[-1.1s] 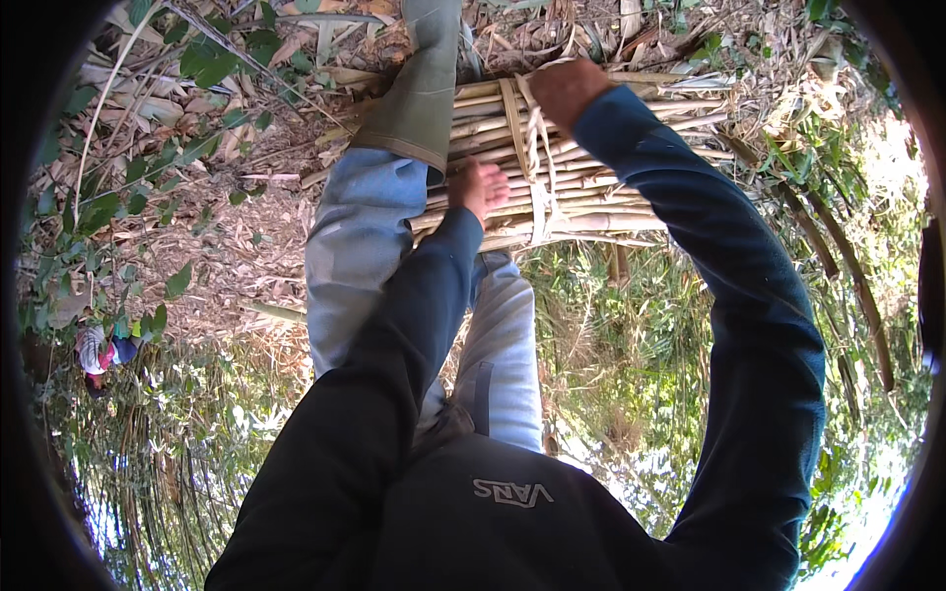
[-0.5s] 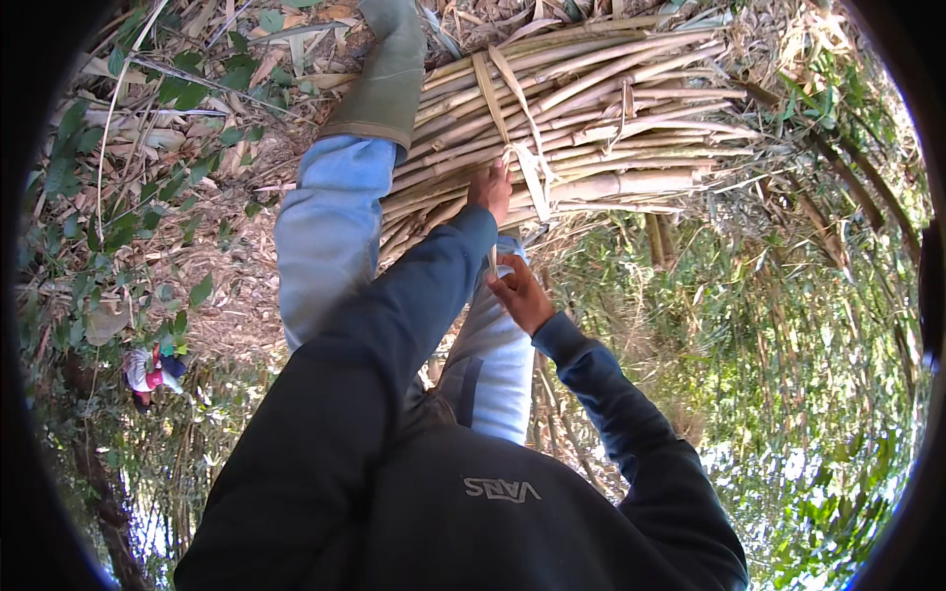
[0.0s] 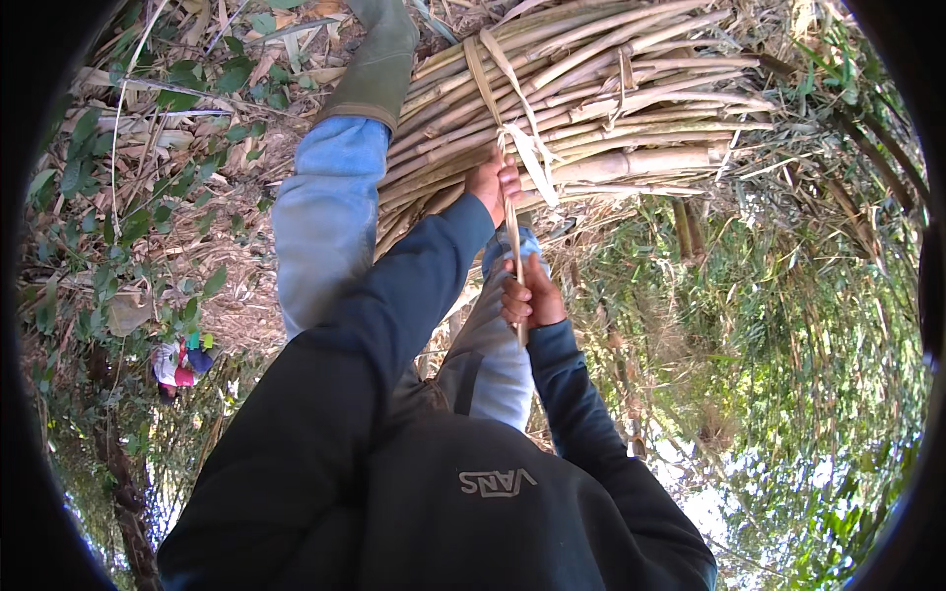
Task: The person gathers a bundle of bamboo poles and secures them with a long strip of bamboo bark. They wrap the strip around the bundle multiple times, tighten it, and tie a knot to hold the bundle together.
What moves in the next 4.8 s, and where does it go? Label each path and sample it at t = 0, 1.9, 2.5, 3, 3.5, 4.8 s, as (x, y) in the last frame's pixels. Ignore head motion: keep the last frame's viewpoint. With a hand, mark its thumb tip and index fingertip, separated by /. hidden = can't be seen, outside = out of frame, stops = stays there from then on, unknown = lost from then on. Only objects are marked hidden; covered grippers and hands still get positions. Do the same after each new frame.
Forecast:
long pale bamboo bark strip: (517, 148) (535, 186) (536, 176) (505, 137) (543, 171) (525, 174)
left hand: (498, 149)/(511, 164) (518, 175)/(526, 190) (510, 178)/(520, 158) (515, 201)/(514, 166) (532, 149)/(523, 136) (513, 178)/(517, 204)
right hand: (533, 259)/(512, 269) (519, 278)/(515, 288) (603, 265)/(611, 259) (485, 84)/(493, 85) (458, 227)/(464, 206) (528, 284)/(521, 295)

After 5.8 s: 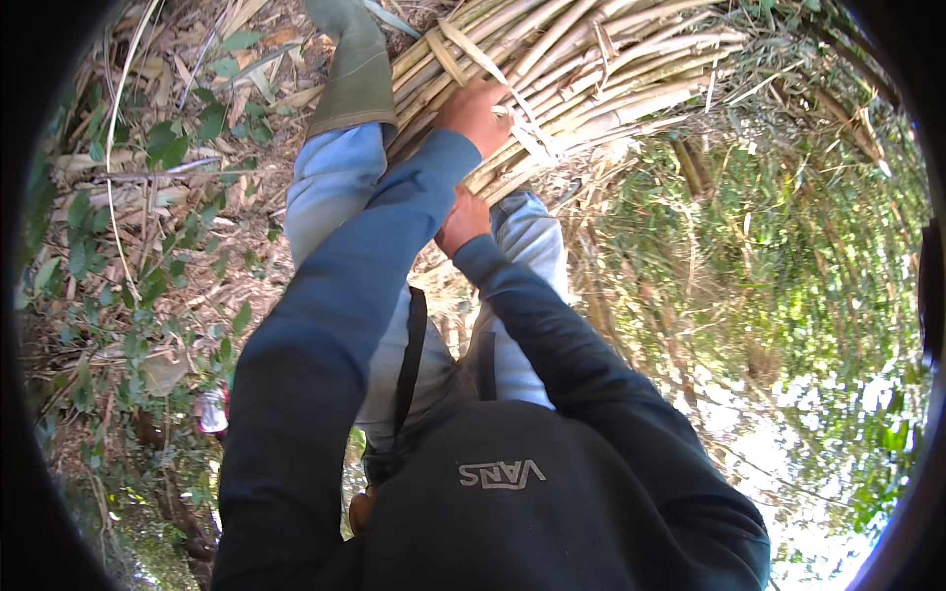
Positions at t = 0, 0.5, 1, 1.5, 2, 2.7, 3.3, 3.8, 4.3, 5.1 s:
long pale bamboo bark strip: (520, 130) (504, 128) (518, 128) (529, 96) (523, 97) (521, 122) (514, 117) (496, 107) (494, 108) (501, 121)
left hand: (502, 112)/(498, 91) (505, 134)/(502, 115) (511, 139)/(499, 126) (559, 86)/(544, 90) (524, 76)/(526, 84) (468, 100)/(474, 97) (468, 97)/(474, 102) (477, 92)/(482, 96) (470, 91)/(475, 100) (468, 104)/(471, 110)
right hand: (433, 199)/(442, 182) (516, 205)/(519, 201) (595, 100)/(591, 92) (542, 56)/(531, 37) (532, 67)/(531, 57) (519, 75)/(521, 75) (519, 101)/(517, 96) (505, 99)/(511, 94) (500, 109)/(510, 93) (518, 111)/(512, 99)

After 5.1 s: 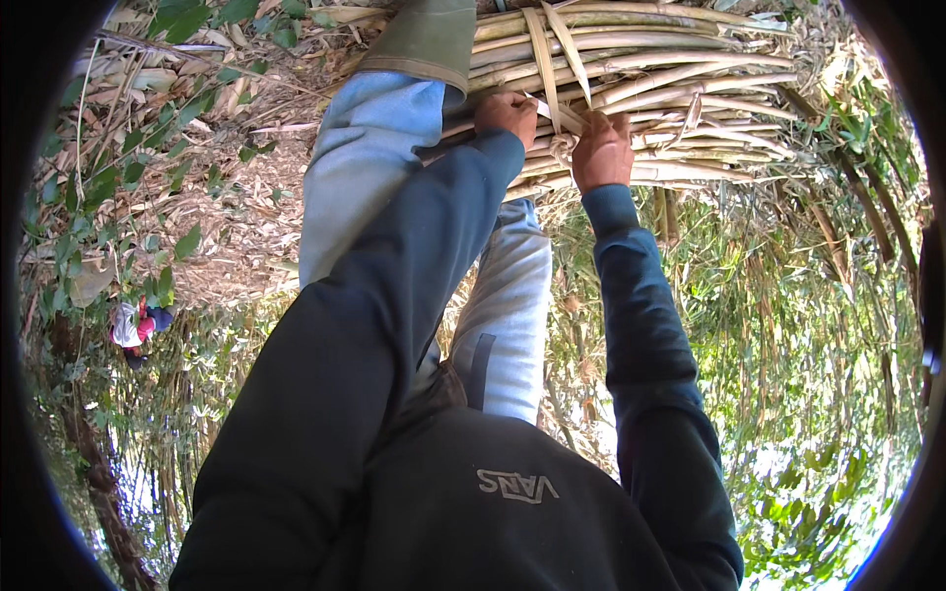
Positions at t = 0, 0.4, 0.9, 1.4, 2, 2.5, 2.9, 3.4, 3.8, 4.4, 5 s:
long pale bamboo bark strip: (562, 133) (559, 127) (553, 123) (549, 122) (564, 139) (557, 137) (560, 136) (549, 139) (550, 135) (583, 127) (583, 127)
left hand: (536, 101)/(534, 107) (529, 108)/(519, 101) (540, 121)/(543, 101) (539, 123)/(540, 102) (538, 121)/(533, 103) (532, 118)/(520, 101) (544, 117)/(533, 102) (527, 165)/(514, 177) (516, 146)/(508, 158) (517, 127)/(504, 92) (521, 95)/(494, 66)
right hand: (584, 132)/(583, 118) (568, 122)/(573, 114) (554, 123)/(569, 113) (566, 127)/(578, 100) (602, 148)/(606, 138) (592, 135)/(592, 127) (581, 149)/(594, 151) (582, 136)/(579, 126) (593, 189)/(585, 184) (603, 113)/(633, 110) (550, 94)/(586, 79)

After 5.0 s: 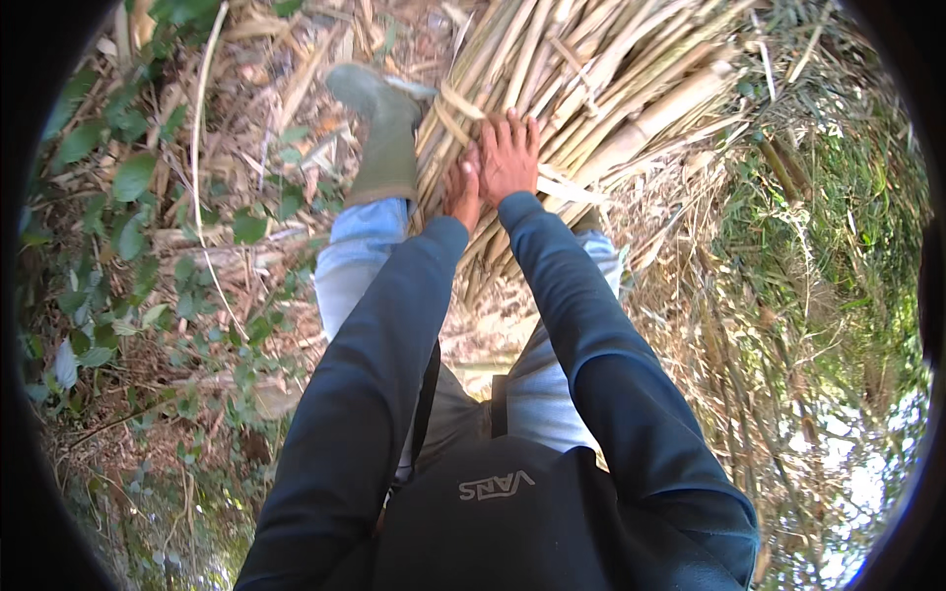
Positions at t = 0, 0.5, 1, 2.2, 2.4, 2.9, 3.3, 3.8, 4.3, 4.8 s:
left hand: (465, 165)/(451, 153) (287, 386)/(284, 358) (343, 459)/(340, 438) (514, 444)/(516, 435) (541, 437)/(543, 428) (516, 432)/(516, 424) (503, 441)/(508, 432) (534, 432)/(536, 424) (512, 457)/(513, 448) (496, 438)/(495, 430)
right hand: (468, 152)/(482, 119) (733, 271)/(735, 267) (712, 336)/(708, 335) (745, 282)/(740, 278) (769, 236)/(758, 232) (752, 276)/(747, 274) (750, 265)/(742, 250) (778, 266)/(769, 265) (747, 276)/(741, 266) (751, 288)/(744, 275)

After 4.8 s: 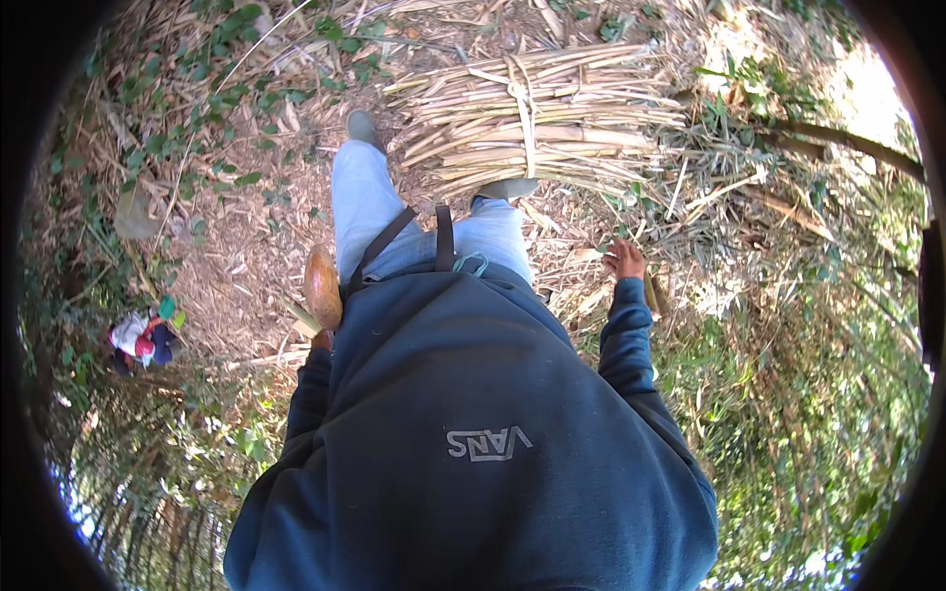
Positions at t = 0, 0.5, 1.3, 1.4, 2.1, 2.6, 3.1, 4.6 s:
bundle of bamboo poles: (532, 118) (532, 118) (528, 109) (524, 116) (540, 114) (537, 110) (527, 123) (541, 71)
long pale bamboo bark strip: (519, 92) (519, 92) (519, 86) (513, 92) (524, 89) (514, 91) (492, 105) (510, 68)
left hand: (330, 328)/(331, 323) (417, 123)/(407, 97) (466, 143)/(466, 94) unknown
right hand: (619, 242)/(614, 240) (600, 153)/(593, 160) (576, 129)/(576, 148) (573, 130)/(572, 149) (524, 149)/(534, 145) (545, 193)/(532, 194) (539, 200)/(531, 193) (533, 104)/(540, 133)

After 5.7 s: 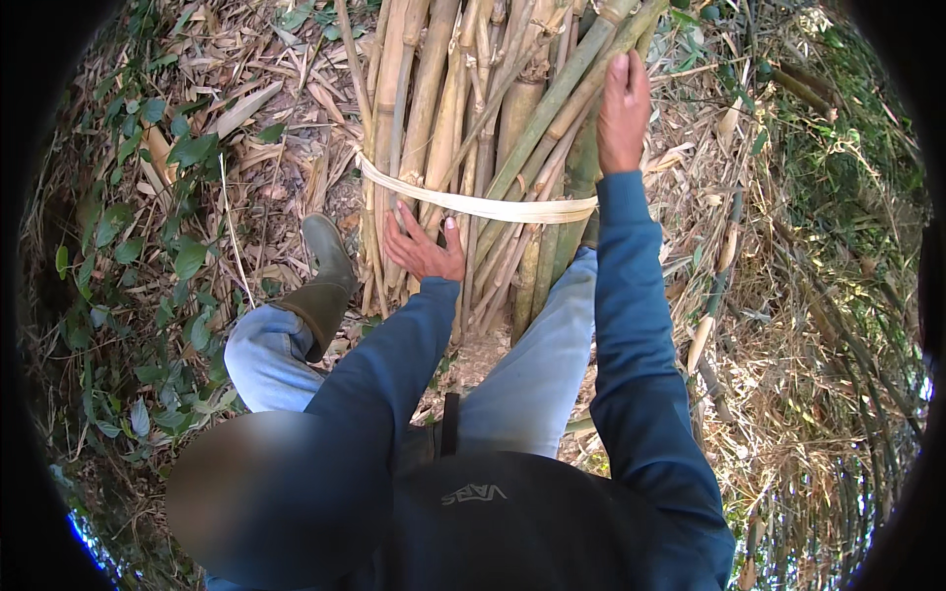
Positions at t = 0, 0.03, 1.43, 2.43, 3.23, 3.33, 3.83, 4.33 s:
bundle of bamboo poles: (480, 148) (477, 149) (496, 133) (489, 140) (529, 122) (533, 124) (538, 124) (538, 114)
long pale bamboo bark strip: (473, 205) (470, 206) (511, 208) (481, 230) (483, 255) (490, 266) (536, 161) (531, 154)
left hand: (453, 220)/(401, 204) (453, 221)/(401, 204) (424, 236)/(379, 217) (406, 216)/(370, 204) (372, 162)/(391, 155) (381, 162)/(401, 157) (360, 145)/(360, 139) (491, 176)/(437, 161)
right hand: (621, 66)/(627, 62) (604, 49)/(612, 48) (388, 41)/(495, 13) (614, 140)/(593, 141) (649, 174)/(630, 170) (664, 188)/(646, 184) (659, 90)/(638, 90) (673, 99)/(670, 98)

